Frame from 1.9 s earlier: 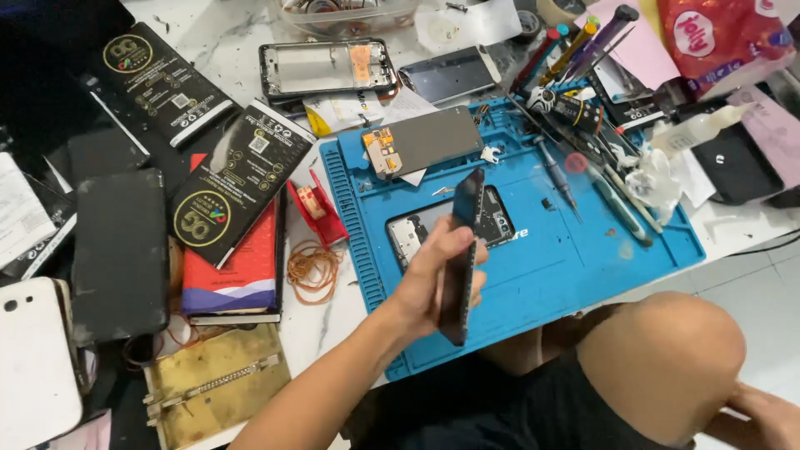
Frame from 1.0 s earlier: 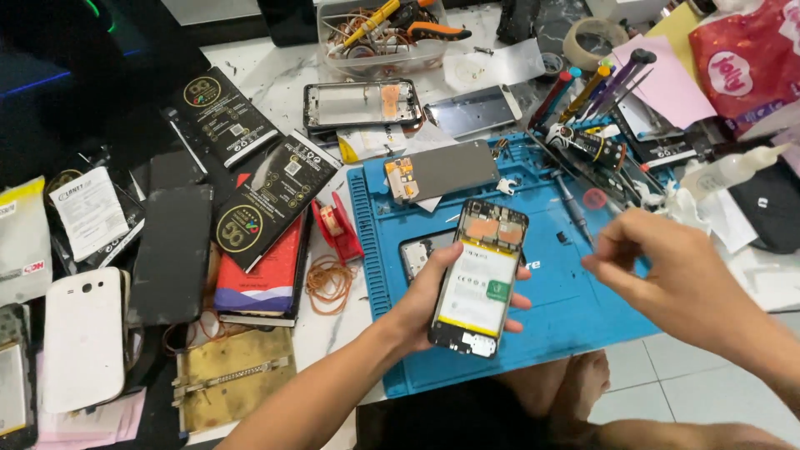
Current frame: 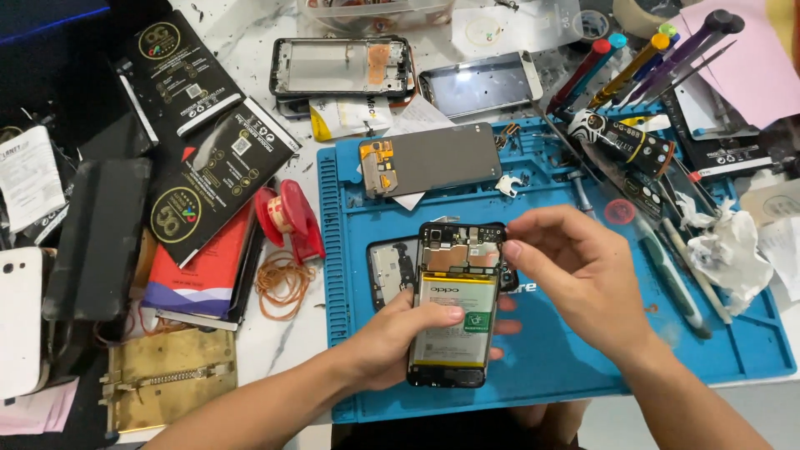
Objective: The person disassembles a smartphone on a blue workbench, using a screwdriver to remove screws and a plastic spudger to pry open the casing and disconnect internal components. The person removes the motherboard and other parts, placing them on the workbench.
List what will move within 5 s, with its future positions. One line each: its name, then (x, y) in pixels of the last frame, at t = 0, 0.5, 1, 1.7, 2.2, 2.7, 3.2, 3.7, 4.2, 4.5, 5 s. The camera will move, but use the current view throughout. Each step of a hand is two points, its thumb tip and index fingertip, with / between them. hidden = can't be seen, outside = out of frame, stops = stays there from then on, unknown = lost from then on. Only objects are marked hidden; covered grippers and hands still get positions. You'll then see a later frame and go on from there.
left hand: (464, 311)/(498, 277) (461, 308)/(499, 287) (466, 315)/(494, 282) (460, 306)/(487, 279) (466, 319)/(489, 279) (450, 303)/(485, 299) (448, 300)/(486, 294) (461, 321)/(489, 305) (460, 319)/(492, 306) (460, 319)/(487, 313) (463, 319)/(487, 290)
right hand: (509, 253)/(509, 233) (508, 251)/(503, 228) (503, 257)/(502, 235) (483, 275)/(492, 259) (487, 281)/(496, 268) (482, 279)/(477, 257) (486, 278)/(489, 263) (482, 276)/(487, 265) (493, 275)/(496, 269) (484, 280)/(484, 271) (481, 281)/(482, 278)

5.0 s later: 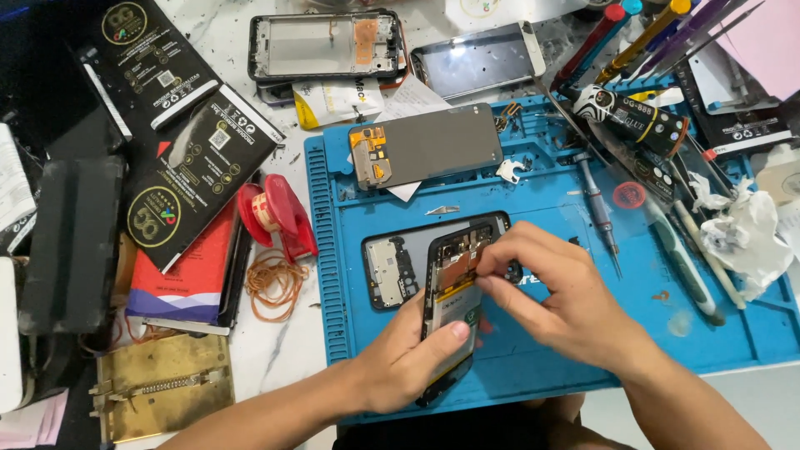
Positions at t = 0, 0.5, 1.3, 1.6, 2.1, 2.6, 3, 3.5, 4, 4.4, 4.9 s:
small black phone speaker cover: (446, 384) (442, 380) (444, 391) (444, 382) (442, 378) hidden hidden hidden (435, 380) (422, 388) (426, 392)
left hand: (465, 322)/(489, 286) (453, 309)/(484, 299) (461, 317)/(492, 318) (460, 318)/(486, 313) (463, 319)/(473, 320) (461, 320)/(479, 308) (461, 330)/(487, 270) (460, 329)/(483, 280) (448, 310)/(480, 321) (427, 275)/(464, 279) (429, 278)/(462, 285)
right hand: (483, 278)/(483, 274) (484, 278)/(474, 260) (479, 285)/(475, 271) (475, 286)/(466, 267) (469, 287)/(465, 269) (469, 284)/(466, 271) (470, 294)/(472, 285) (471, 292)/(475, 274) (469, 293)/(464, 282) (460, 301)/(449, 286) (458, 301)/(450, 285)

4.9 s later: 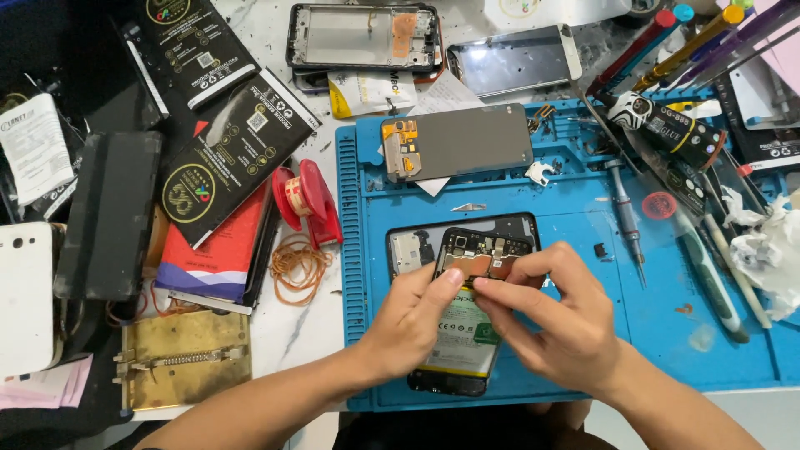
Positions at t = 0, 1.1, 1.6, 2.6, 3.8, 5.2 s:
opened Oppo smartphone with exposed battery: (468, 312) (410, 238) (434, 234) (432, 241) (427, 223) (435, 232)
phone motherboard with copper shields: (485, 256) (382, 181) (423, 172) (418, 179) (409, 162) (430, 167)
small black phone speaker cover: (448, 384) (445, 305) (446, 309) (453, 309) (489, 248) (558, 232)
left hand: (458, 272)/(488, 282) (371, 206)/(399, 216) (428, 251)/(444, 195) (446, 283)/(438, 197) (427, 270)/(428, 180) (449, 261)/(449, 194)
right hand: (486, 296)/(480, 280) (476, 308)/(464, 292) (470, 319)/(461, 300) (453, 336)/(457, 299) (512, 271)/(504, 251) (624, 225)/(640, 215)

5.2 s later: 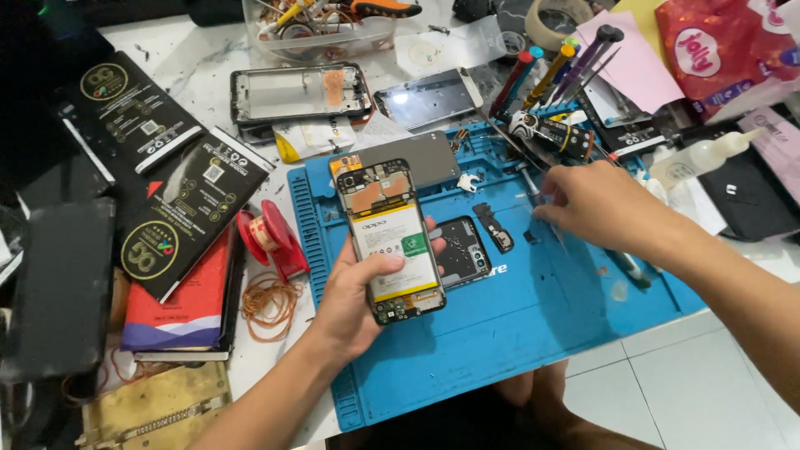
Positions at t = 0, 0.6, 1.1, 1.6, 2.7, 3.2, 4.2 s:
opened Oppo smartphone with exposed battery: (390, 241) (421, 270) (416, 293) (418, 301) (435, 317) stops
phone motherboard with copper shields: (376, 188) (415, 218) (406, 254) (410, 257) (433, 270) (430, 273) (437, 278)
gray-blue precision screwdriver: (538, 200) (556, 201) (537, 219) (529, 189) (499, 190) (498, 196) (480, 200)
left hand: (407, 261)/(396, 209) (422, 264)/(425, 230) (417, 248)/(441, 259) (433, 267)/(446, 264) (450, 287)/(464, 277) (450, 289)/(462, 274) (453, 297)/(458, 279)
right hand: (538, 212)/(548, 202) (550, 198)/(537, 180) (537, 229)/(516, 196) (531, 216)/(516, 157) (475, 220)/(496, 179) (472, 226)/(496, 187) (472, 220)/(478, 185)

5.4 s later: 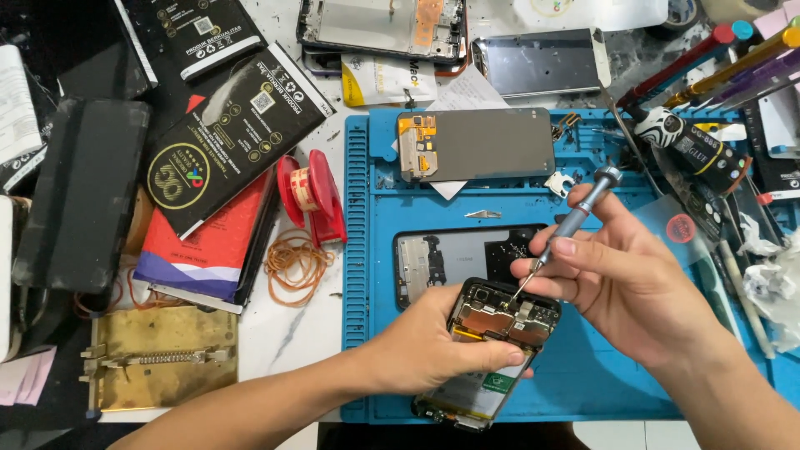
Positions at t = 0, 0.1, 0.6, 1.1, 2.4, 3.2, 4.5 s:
opened Oppo smartphone with exposed battery: (485, 355) (485, 355) (480, 349) (481, 340) (475, 342) (477, 344) (475, 331)
phone motherboard with copper shields: (505, 314) (505, 314) (498, 303) (492, 291) (479, 293) (484, 298) (515, 258)
gray-blue precision screwdriver: (568, 229) (567, 229) (656, 204) (631, 258) (620, 312) (622, 259) (632, 248)
left hand: (518, 356)/(529, 322) (518, 354)/(528, 321) (517, 340)/(533, 321) (519, 334)/(530, 298) (514, 319)/(519, 296) (517, 330)/(524, 301) (496, 299)/(500, 249)
right hand: (562, 245)/(572, 204) (561, 244)/(571, 203) (634, 239)/(626, 186) (568, 281)/(607, 279) (538, 315)/(586, 319) (534, 292)/(605, 296) (565, 272)/(617, 266)

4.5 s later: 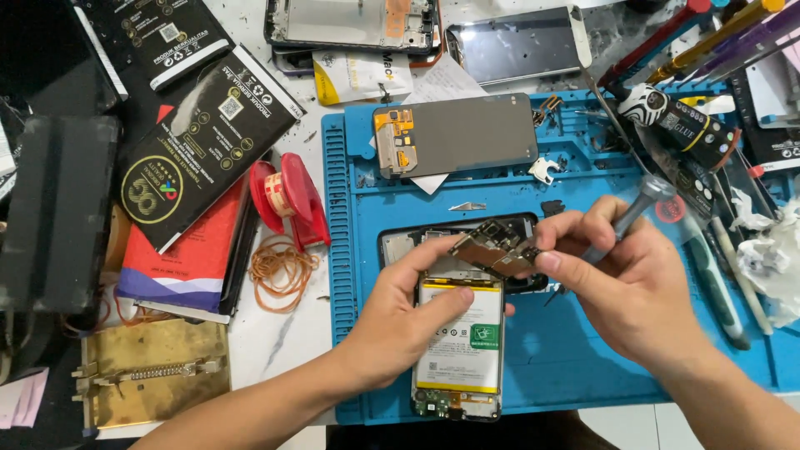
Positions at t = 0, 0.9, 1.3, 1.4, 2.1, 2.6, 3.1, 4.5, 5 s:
phone motherboard with copper shields: (499, 250) (464, 274) (459, 266) (459, 266) (458, 269) (458, 268) (458, 267) (457, 259) (460, 252)
gray-blue precision screwdriver: (615, 233) (586, 270) (579, 281) (580, 290) (560, 326) (550, 334) (579, 293) (585, 267) (592, 255)
left hand: (479, 294)/(482, 242) (479, 294)/(488, 269) (474, 287)/(478, 264) (472, 287)/(477, 265) (473, 289)/(478, 269) (471, 288)/(476, 271) (473, 288)/(478, 270) (469, 280)/(478, 268) (473, 278)/(487, 262)
right hand: (549, 261)/(601, 252) (510, 296)/(563, 292) (501, 288)/(557, 298) (503, 292)/(554, 303) (503, 294)/(536, 328) (503, 295)/(528, 333) (500, 298)/(547, 303) (512, 288)/(554, 289) (515, 278)/(571, 270)

